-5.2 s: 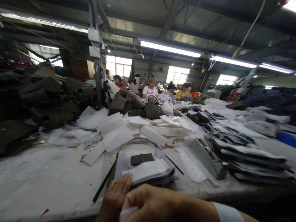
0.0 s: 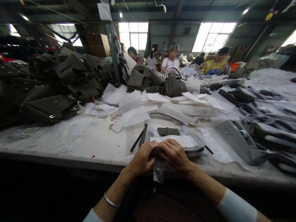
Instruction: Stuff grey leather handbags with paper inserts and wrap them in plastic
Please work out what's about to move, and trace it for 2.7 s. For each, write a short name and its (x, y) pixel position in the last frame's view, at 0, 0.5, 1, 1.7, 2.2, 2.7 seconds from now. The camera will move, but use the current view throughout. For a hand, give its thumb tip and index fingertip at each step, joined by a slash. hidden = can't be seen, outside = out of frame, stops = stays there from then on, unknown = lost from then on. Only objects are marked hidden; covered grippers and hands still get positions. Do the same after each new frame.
clear plastic strip: (159, 175) (158, 170) (159, 170) (157, 149) (157, 146) (158, 146)
left hand: (154, 156)/(159, 145) (154, 150)/(159, 149) (153, 149)/(157, 146) (159, 154)/(159, 147) (155, 146)/(156, 148) (157, 146)/(159, 146)
right hand: (159, 151)/(158, 149) (165, 175)/(158, 169) (163, 171)/(157, 175) (159, 145)/(159, 148) (158, 143)/(159, 145) (158, 143)/(158, 144)

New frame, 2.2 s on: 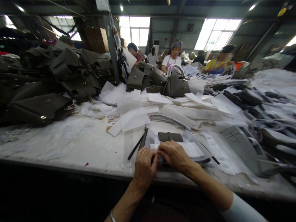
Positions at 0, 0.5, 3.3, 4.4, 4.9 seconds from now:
left hand: (156, 155)/(157, 157) (158, 156)/(160, 156) (155, 165)/(165, 156) (151, 167)/(163, 155) (150, 169)/(163, 155)
right hand: (159, 151)/(159, 154) (159, 150)/(159, 151) (238, 163)/(248, 174) (163, 159)/(164, 156) (160, 156)/(159, 153)

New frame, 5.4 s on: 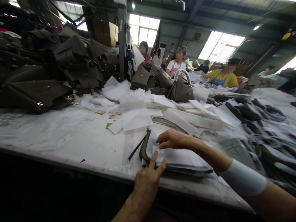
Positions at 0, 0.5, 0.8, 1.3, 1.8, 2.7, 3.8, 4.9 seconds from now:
clear plastic strip: (159, 157) (161, 158) (162, 157) (161, 158) (162, 159) (163, 156) (163, 158) (173, 182)
left hand: (150, 174)/(164, 159) (149, 174)/(165, 159) (149, 174)/(164, 159) (148, 175)/(165, 159) (154, 171)/(165, 160) (150, 171)/(163, 162) (153, 173)/(165, 161) (160, 149)/(157, 137)
right hand: (159, 150)/(155, 146) (169, 154)/(160, 150) (167, 154)/(161, 151) (163, 155)/(161, 154) (164, 156)/(160, 154) (168, 157)/(158, 151) (157, 149)/(158, 131) (163, 149)/(164, 136)

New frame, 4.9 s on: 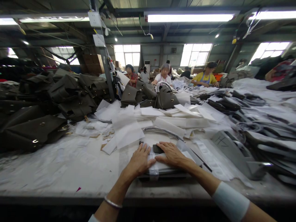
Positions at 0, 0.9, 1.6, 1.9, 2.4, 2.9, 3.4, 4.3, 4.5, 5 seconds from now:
small brown hang tag with string: (103, 147) (103, 147) (103, 147) (102, 151) (103, 153) (97, 150) (93, 164) (124, 179) (130, 189) (148, 188)
left hand: (154, 160)/(150, 147) (123, 155)/(125, 154) (106, 149)/(104, 148) (106, 152)/(105, 150) (107, 149)/(104, 146) (105, 142)/(103, 141) (112, 142)/(110, 143) (136, 160)/(136, 158) (142, 169)/(144, 161) (158, 181)/(159, 177)
right hand: (156, 159)/(157, 145) (160, 170)/(158, 157) (160, 169)/(158, 157) (160, 168)/(158, 156) (161, 167)/(158, 157) (161, 167)/(159, 157) (150, 158)/(147, 150) (150, 166)/(149, 157) (150, 165)/(148, 158) (163, 164)/(161, 160)

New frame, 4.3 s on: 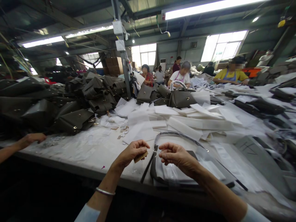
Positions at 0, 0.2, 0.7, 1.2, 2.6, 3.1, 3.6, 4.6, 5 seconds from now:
small brown hang tag with string: (140, 157) (144, 165) (159, 166) (161, 183) (155, 168) (154, 149) (153, 140) (151, 135) (149, 135)
left hand: (149, 150)/(149, 148) (154, 157)/(156, 152) (168, 171)/(170, 168) (169, 163)/(170, 172) (176, 185)/(179, 185) (151, 146)/(153, 146) (156, 145)/(159, 142) (151, 137)/(150, 141) (152, 137)/(150, 140)
right hand: (161, 156)/(160, 149) (161, 155)/(160, 150) (173, 155)/(172, 152) (181, 160)/(176, 156) (182, 168)/(170, 156) (162, 143)/(161, 143) (160, 146)/(160, 146) (155, 138)/(156, 136) (152, 140)/(153, 140)

